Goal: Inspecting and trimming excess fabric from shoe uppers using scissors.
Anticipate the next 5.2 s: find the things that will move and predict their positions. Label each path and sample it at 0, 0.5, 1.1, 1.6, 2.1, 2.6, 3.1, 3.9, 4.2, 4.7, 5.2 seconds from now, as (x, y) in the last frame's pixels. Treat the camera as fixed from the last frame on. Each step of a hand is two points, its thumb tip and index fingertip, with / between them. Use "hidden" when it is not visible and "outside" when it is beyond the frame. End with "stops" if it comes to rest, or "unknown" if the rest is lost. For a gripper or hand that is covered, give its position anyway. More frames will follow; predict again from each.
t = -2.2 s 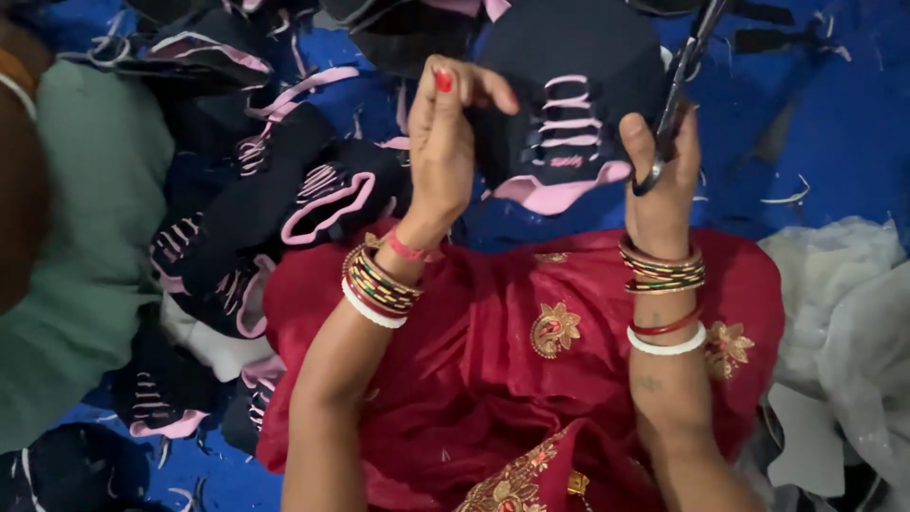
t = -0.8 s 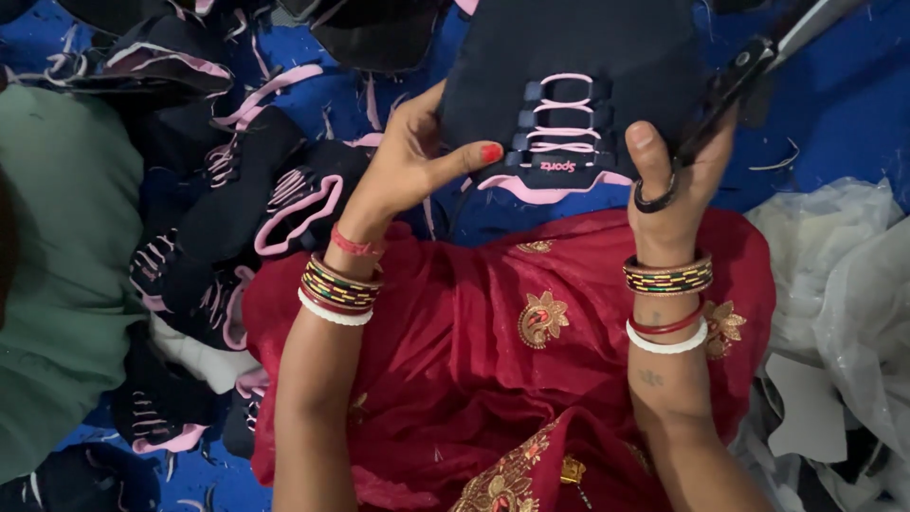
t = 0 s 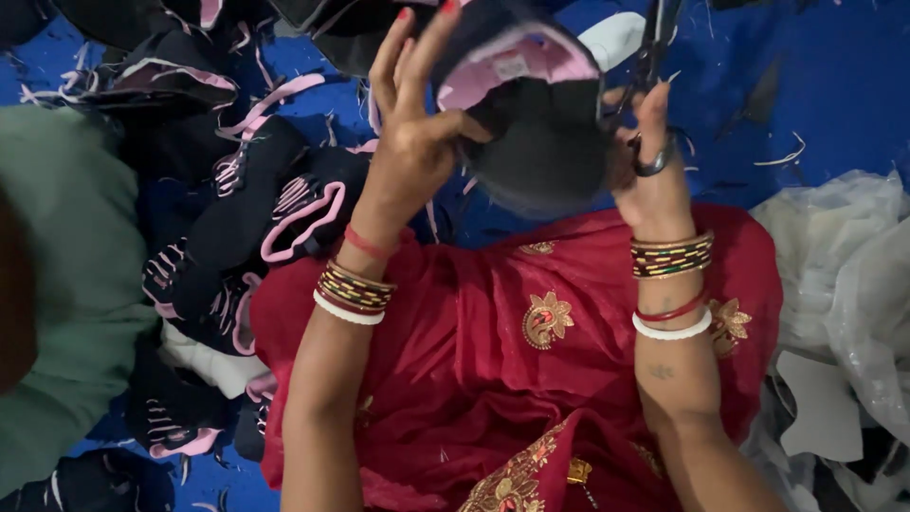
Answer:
black-handled scissors: (651, 64) (680, 66) (723, 82) (673, 48) (612, 65) (666, 54) (641, 51) hidden hidden hidden hidden
navy shoe upper with pink laces: (249, 178) (249, 178) (249, 178) (249, 178) (522, 61) (538, 71) (521, 73) (484, 95) (482, 95) (484, 97) (489, 106)
left hand: (457, 131)/(483, 128) (440, 125)/(465, 75) outside (336, 130)/(274, 79) (444, 102)/(488, 89) (477, 113)/(437, 42) (476, 135)/(471, 87) (459, 160)/(465, 123) (466, 161)/(470, 116) (462, 163)/(465, 119) (472, 171)/(470, 121)
right hand: (653, 96)/(616, 102) (603, 116)/(641, 87) (681, 86)/(704, 74) (627, 98)/(650, 84) (618, 109)/(576, 97) (587, 117)/(616, 66) (583, 117)/(613, 66) (554, 115)/(583, 78) (547, 116)/(576, 88) (551, 124)/(573, 114) (554, 129)/(563, 121)

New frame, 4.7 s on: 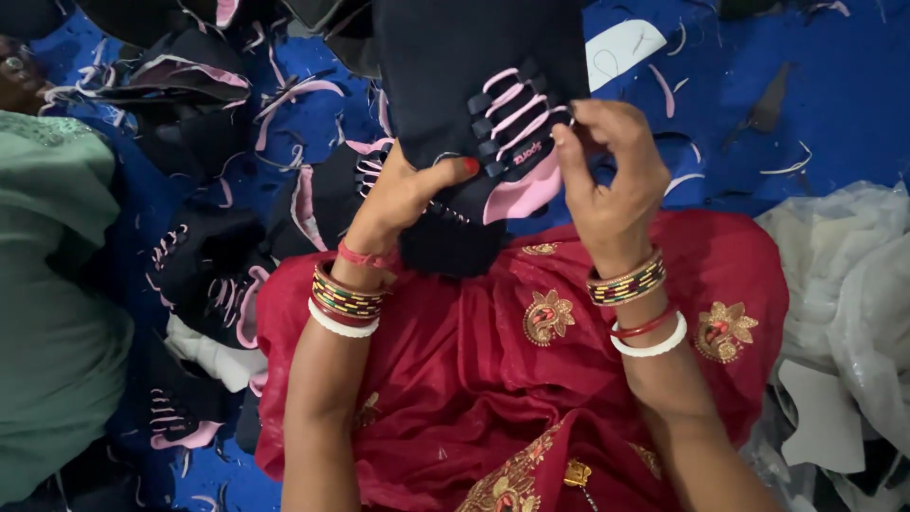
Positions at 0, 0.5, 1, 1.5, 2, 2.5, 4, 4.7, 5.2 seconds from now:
navy shoe upper with pink laces: (491, 100) (496, 108) (501, 104) (492, 110) (492, 113) (509, 120) (512, 126) stops
left hand: (467, 166)/(472, 121) (478, 174)/(476, 123) (496, 166)/(485, 114) (479, 162)/(457, 107) (485, 177)/(465, 101) (490, 190)/(485, 120) (492, 191)/(489, 122) (503, 191)/(501, 145) (496, 184)/(492, 132)
right hand: (557, 130)/(580, 121) (560, 134)/(570, 127) (534, 144)/(546, 135) (571, 133)/(571, 119) (559, 145)/(568, 128) (536, 169)/(541, 150) (545, 171)/(556, 162) (529, 167)/(526, 160) (573, 145)/(573, 140)

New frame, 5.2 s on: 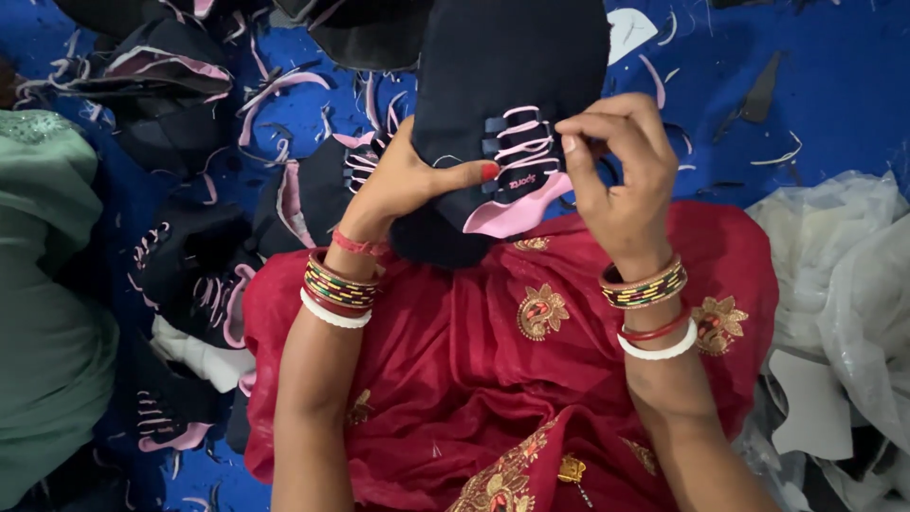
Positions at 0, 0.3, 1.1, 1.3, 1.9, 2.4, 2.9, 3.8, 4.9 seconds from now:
navy shoe upper with pink laces: (512, 114) (512, 114) (521, 116) (516, 112) (523, 115) (531, 121) (523, 121) (518, 119) (521, 101)
left hand: (490, 175)/(485, 122) (494, 177)/(488, 129) (500, 188)/(492, 140) (496, 183)/(488, 144) (503, 182)/(489, 134) (506, 196)/(501, 156) (499, 189)/(488, 154) (498, 182)/(492, 141) (394, 61)/(425, 50)
right hand: (569, 134)/(570, 129) (562, 129)/(567, 119) (557, 133)/(566, 132) (554, 137)/(563, 125) (527, 148)/(534, 138) (539, 137)/(542, 128) (564, 119)/(570, 113) (533, 148)/(542, 129) (621, 97)/(608, 58)

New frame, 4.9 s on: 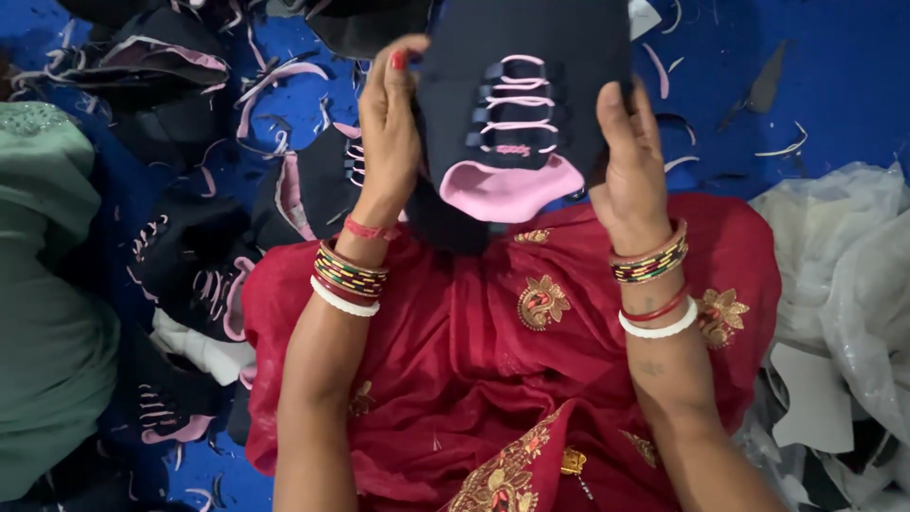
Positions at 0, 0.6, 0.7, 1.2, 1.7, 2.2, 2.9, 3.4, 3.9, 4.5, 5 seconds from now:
navy shoe upper with pink laces: (520, 100) (533, 118) (528, 114) (484, 185) hidden hidden hidden hidden hidden hidden hidden
navy shoe upper with pink laces: (448, 225) (448, 225) (448, 225) (448, 225) (448, 225) (478, 9) (559, 185) (514, 155) (515, 150) (537, 109) (521, 112)
left hand: (396, 61)/(426, 50) (441, 105)/(435, 48) (459, 116)/(415, 40) (454, 167)/(459, 115) (219, 11)/outside (461, 64)/outside (533, 206)/(514, 106) (292, 34)/(298, 19) (315, 28)/(304, 5) (472, 118)/(495, 111) (490, 165)/(496, 131)
right hand: (618, 94)/(605, 57) (604, 102)/(624, 55) (588, 108)/(626, 51) (693, 77)/(677, 99) (619, 75)/(615, 87) (551, 134)/(530, 110) (592, 140)/(572, 102) (563, 132)/(562, 90) (562, 127)/(557, 87) (633, 92)/(613, 49) (592, 119)/(605, 95)

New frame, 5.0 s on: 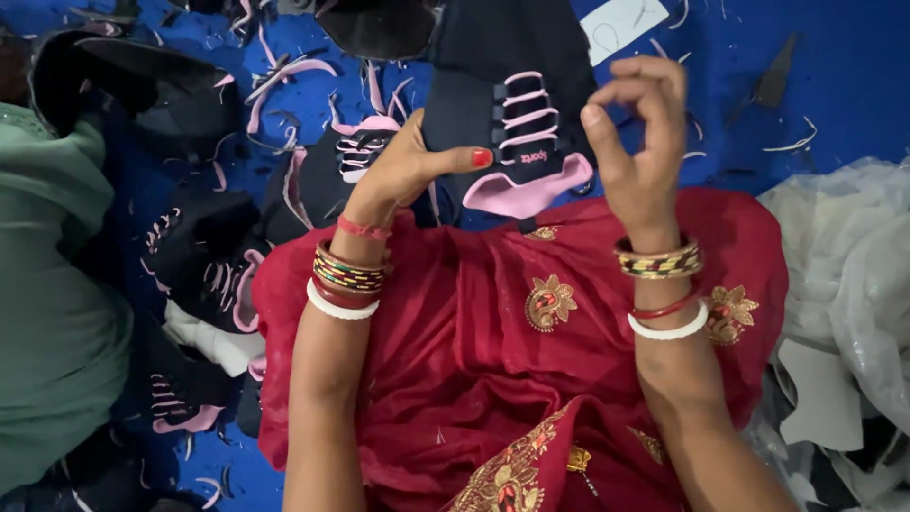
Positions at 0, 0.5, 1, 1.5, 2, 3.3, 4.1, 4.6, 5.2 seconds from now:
left hand: (482, 161)/(489, 126) (489, 159)/(489, 127) (494, 164)/(490, 139) (499, 166)/(496, 140) (491, 164)/(486, 129) (503, 182)/(496, 167) (498, 178)/(494, 158) (506, 185)/(485, 182) (477, 159)/(472, 136)
right hand: (585, 113)/(599, 89) (544, 139)/(552, 129) (557, 143)/(567, 133) (527, 157)/(530, 145) (607, 114)/(610, 111) (563, 128)/(574, 121) (567, 128)/(577, 120) (558, 132)/(568, 128) (564, 132)/(570, 125)

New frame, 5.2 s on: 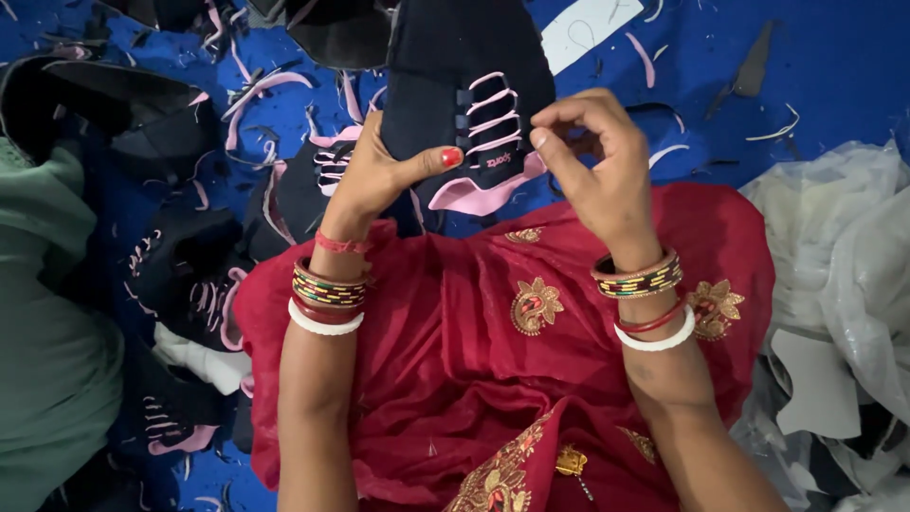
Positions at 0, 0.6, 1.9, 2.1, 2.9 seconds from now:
navy shoe upper with pink laces: (469, 102) (476, 105) (465, 98) (452, 91) (493, 85)
left hand: (456, 159)/(451, 136) (469, 162)/(467, 140) (452, 152)/(446, 127) (426, 154)/(415, 107) (414, 118)/(441, 84)
right hand: (541, 128)/(546, 120) (528, 144)/(541, 131) (528, 140)/(536, 123) (572, 121)/(583, 90) (543, 125)/(586, 40)

